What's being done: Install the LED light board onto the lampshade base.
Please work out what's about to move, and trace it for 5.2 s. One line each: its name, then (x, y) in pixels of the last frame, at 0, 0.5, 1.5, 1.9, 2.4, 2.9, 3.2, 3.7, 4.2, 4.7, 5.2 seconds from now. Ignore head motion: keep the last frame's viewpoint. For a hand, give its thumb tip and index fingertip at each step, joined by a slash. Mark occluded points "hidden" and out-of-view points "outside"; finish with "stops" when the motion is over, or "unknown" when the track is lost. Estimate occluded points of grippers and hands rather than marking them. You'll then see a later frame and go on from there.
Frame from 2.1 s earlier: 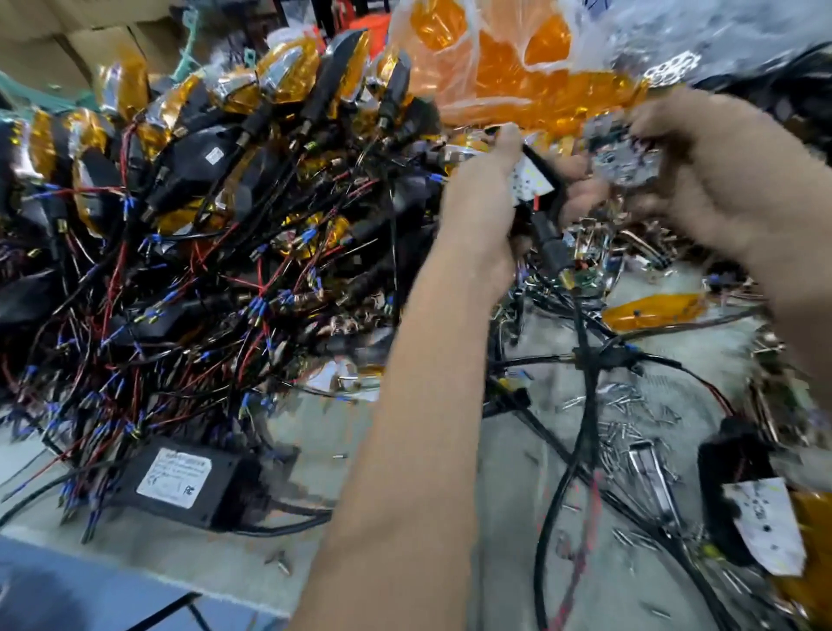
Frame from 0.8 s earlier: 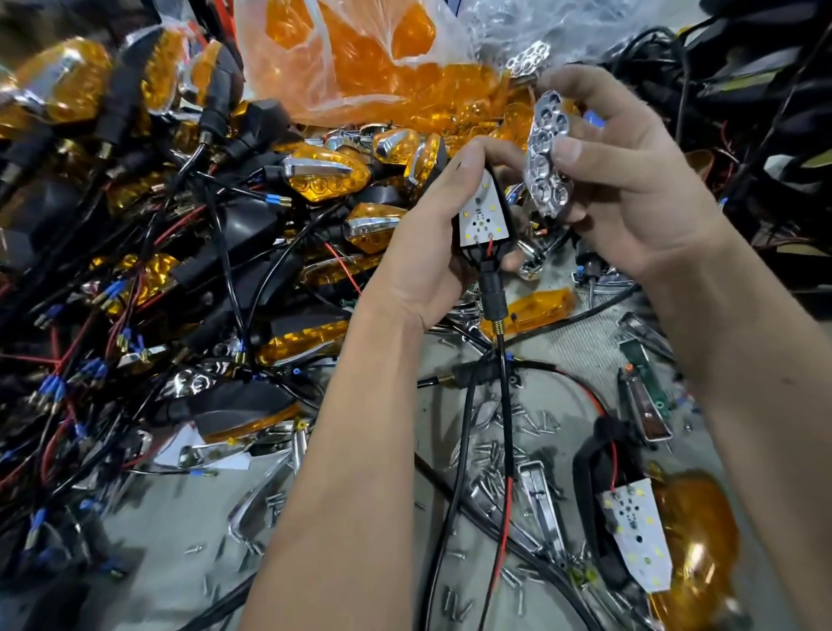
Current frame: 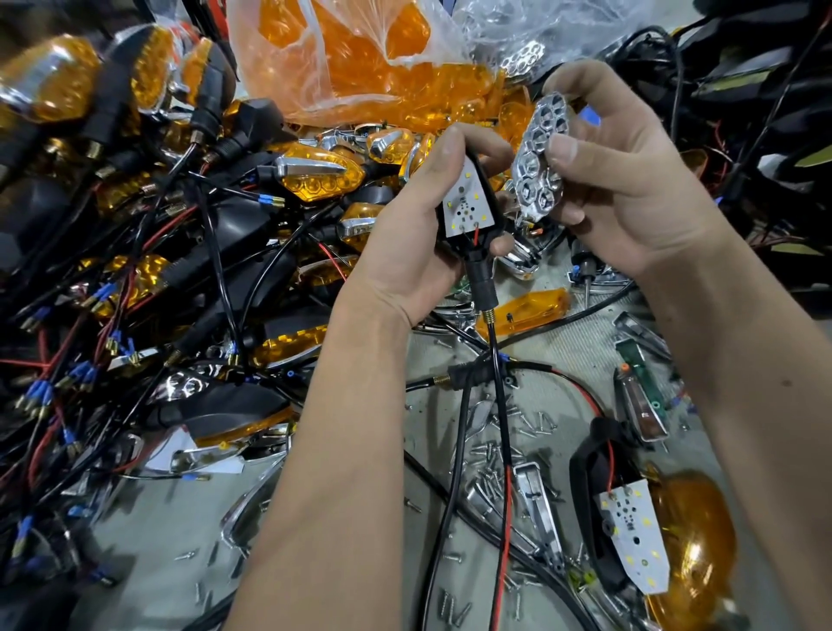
black lamp base with LED board and cable: (468, 208) (465, 233) (452, 232) (454, 223) (460, 204) (462, 201) (464, 196) (453, 188) (455, 193) (455, 197) (442, 193)
chrome LED reflector plate: (539, 157) (465, 212) (451, 218) (452, 210) (460, 187) (459, 190) (463, 185) (449, 186) (451, 190) (451, 194) (442, 183)
left hand: (460, 141)/(500, 170) (446, 174)/(481, 188) (442, 174)/(488, 172) (437, 149)/(464, 175) (432, 142)/(462, 160) (450, 178)/(454, 148) (446, 171)/(454, 147) (430, 159)/(435, 171) (437, 173)/(434, 175) (440, 175)/(436, 187) (416, 138)/(448, 154)
right hand: (533, 143)/(544, 97) (463, 207)/(462, 160) (451, 220)/(447, 181) (446, 202)/(482, 157) (462, 179)/(459, 202) (458, 213)/(449, 185) (460, 219)/(435, 189) (461, 192)/(459, 224) (461, 205)/(455, 220) (463, 202)/(462, 226) (451, 199)/(445, 228)

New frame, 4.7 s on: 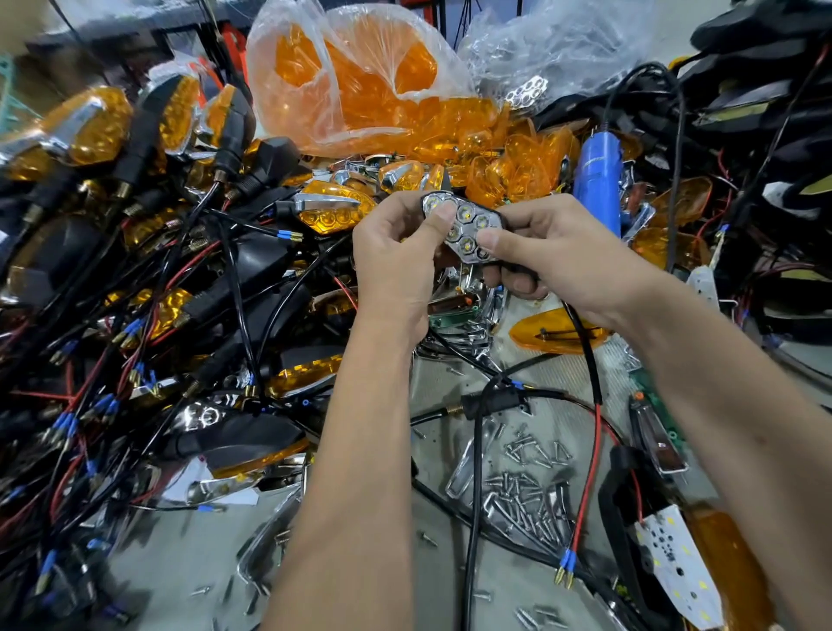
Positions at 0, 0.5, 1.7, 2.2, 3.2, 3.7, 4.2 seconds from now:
black lamp base with LED board and cable: (465, 229) (453, 226) (454, 249) (461, 256) (435, 262) (463, 270) (476, 275)
chrome LED reflector plate: (462, 226) (453, 217) (453, 239) (462, 247) (432, 258) (460, 260) (476, 266)
orange lampshade with chrome trim: (556, 332) (556, 332) (556, 332) (556, 332) (556, 332) (547, 246) (561, 215)
left hand: (451, 208)/(446, 219) (427, 175)/(458, 190) (444, 196)/(474, 208) (449, 200)/(471, 222) (430, 215)/(431, 230) (465, 242)/(467, 219) (478, 242)/(476, 224)
right hand: (474, 234)/(473, 257) (462, 232)/(456, 259) (458, 244)/(455, 267) (464, 271)/(490, 283) (530, 311)/(538, 305) (530, 244)/(557, 248) (539, 166)/(533, 168)

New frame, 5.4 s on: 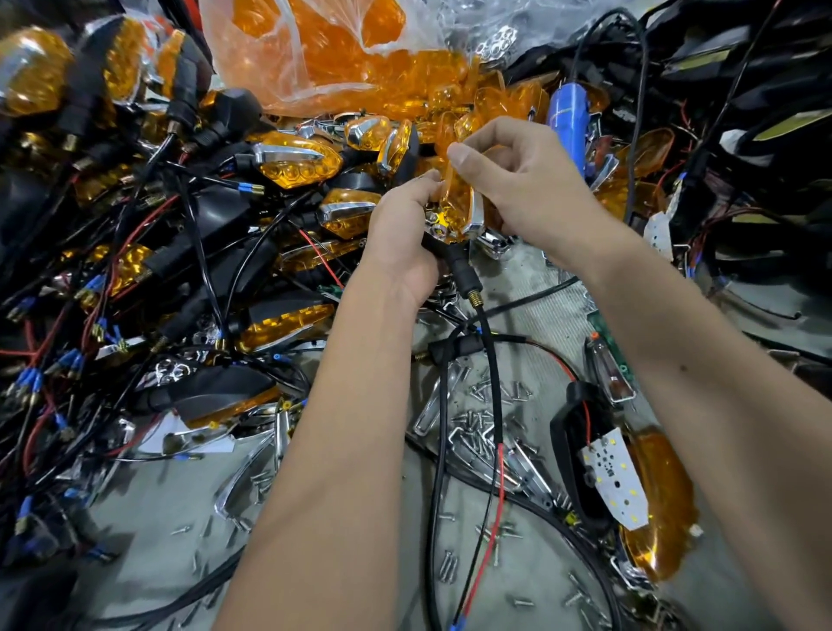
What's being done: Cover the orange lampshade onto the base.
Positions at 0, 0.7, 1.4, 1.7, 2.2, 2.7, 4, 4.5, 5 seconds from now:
black lamp base with LED board and cable: (442, 234) (445, 236) (446, 235) (443, 238) (447, 225) (432, 207) (400, 193) (404, 200) (408, 207)
orange lampshade with chrome trim: (459, 203) (459, 202) (451, 214) (449, 220) (451, 205) (422, 186) (402, 216) (404, 200) (406, 183)
left hand: (446, 193)/(455, 179) (452, 195)/(469, 194) (449, 191)/(472, 184) (441, 194)/(452, 192) (405, 122)/(463, 173) (373, 125)/(409, 162) unknown
right hand: (454, 144)/(463, 167) (453, 140)/(461, 163) (435, 160)/(449, 168) (425, 175)/(444, 171) (422, 168)/(462, 154) (416, 154)/(404, 191) (408, 238)/(423, 195) unknown

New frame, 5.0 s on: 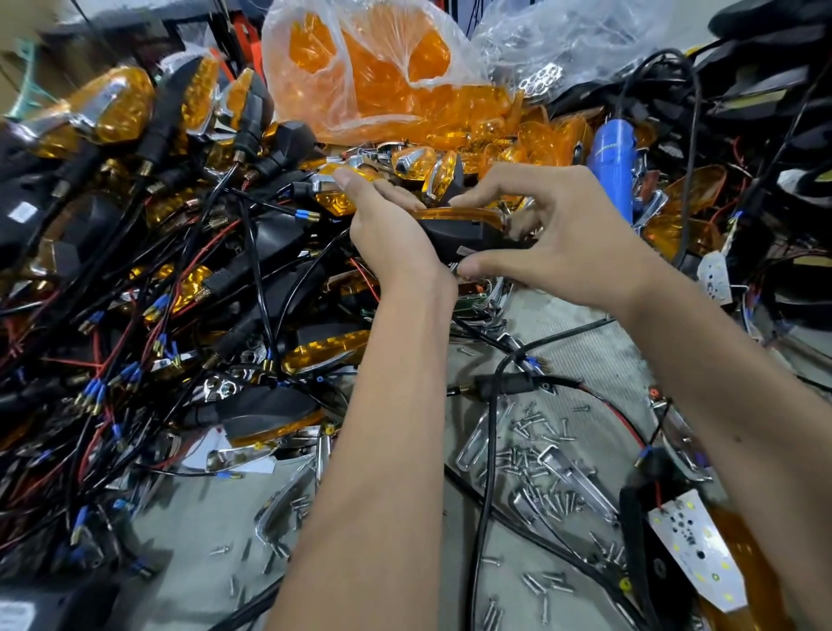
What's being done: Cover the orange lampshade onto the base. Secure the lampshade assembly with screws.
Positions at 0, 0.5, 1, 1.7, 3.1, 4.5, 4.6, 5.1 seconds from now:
black lamp base with LED board and cable: (458, 238) (466, 227) (474, 229) (484, 237) (511, 213) (512, 194) stops
orange lampshade with chrome trim: (460, 216) hidden hidden hidden (516, 194) (509, 219) stops
left hand: (347, 167)/(410, 205) (380, 156)/(442, 210) (406, 144)/(445, 212) (433, 160)/(446, 233) (485, 215)/(480, 190) (493, 197)/(498, 173) (498, 199)/(504, 165) (496, 207)/(494, 183)
right hand: (461, 264)/(461, 216) (460, 240)/(455, 212) (466, 260)/(467, 203) (476, 267)/(481, 228) (502, 226)/(512, 196) (518, 206)/(513, 217) (525, 197)/(513, 220) (515, 224)/(498, 192)

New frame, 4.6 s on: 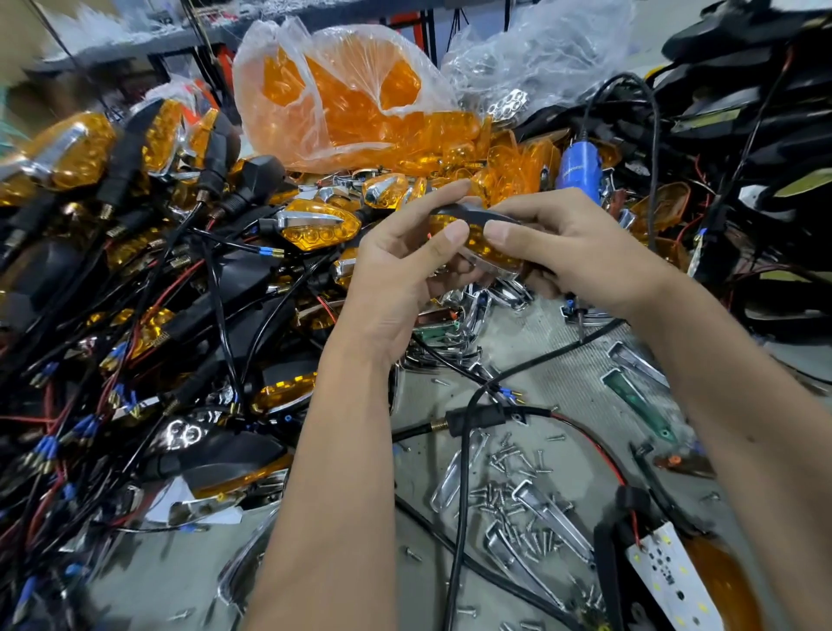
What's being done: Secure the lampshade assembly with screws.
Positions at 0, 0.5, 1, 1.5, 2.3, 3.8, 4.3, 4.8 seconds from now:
black lamp base with LED board and cable: (473, 219) (473, 224) (489, 242) (508, 254) (488, 216) (466, 222) (415, 203) (395, 195)
orange lampshade with chrome trim: (476, 243) (474, 242) (475, 234) (502, 245) (480, 228) (463, 198) (391, 181) hidden
left hand: (461, 229)/(466, 195) (460, 236)/(457, 213) (476, 243)/(468, 215) (494, 251)/(494, 218) (462, 225)/(459, 200) (448, 212)/(443, 202) (423, 195)/(424, 196) (397, 183)/(393, 183)
right hand: (488, 227)/(479, 248) (480, 253)/(462, 222) (496, 213)/(487, 243) (527, 202)/(542, 247) (468, 251)/(481, 221) (470, 247)/(479, 209) (468, 271)/(477, 238) (501, 459)/(502, 447)

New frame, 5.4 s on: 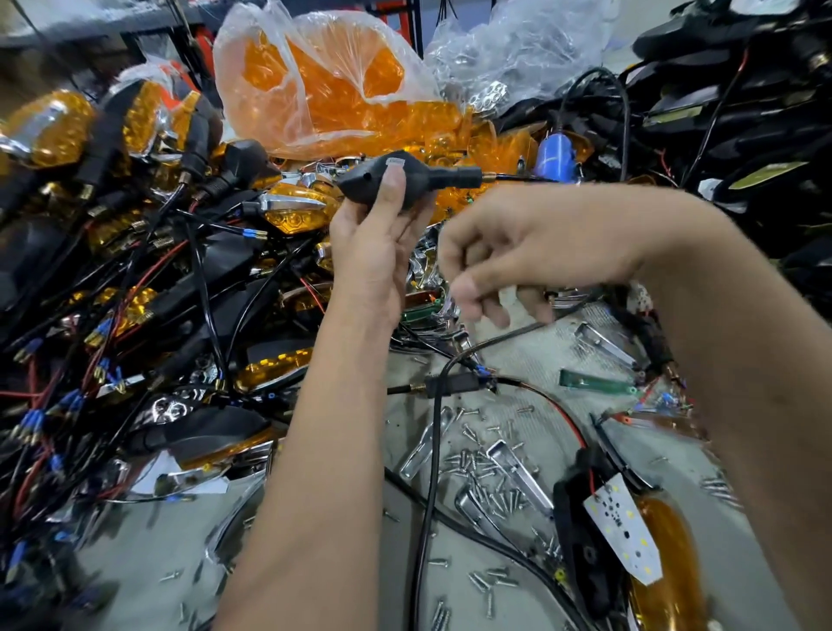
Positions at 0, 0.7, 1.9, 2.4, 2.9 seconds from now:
black lamp base with LED board and cable: (386, 181) (387, 213) (438, 219) (446, 224) (455, 225)
small silver screw: hidden (456, 164) (459, 205) (462, 210) hidden
left hand: (398, 176)/(407, 178) (382, 178)/(401, 188) (474, 237)/(446, 220) (485, 239)/(459, 221) (496, 239)/(471, 223)
right hand: (457, 294)/(470, 298) (466, 167)/(456, 163) (461, 203)/(462, 203) (460, 206)/(467, 209) (467, 200)/(485, 211)

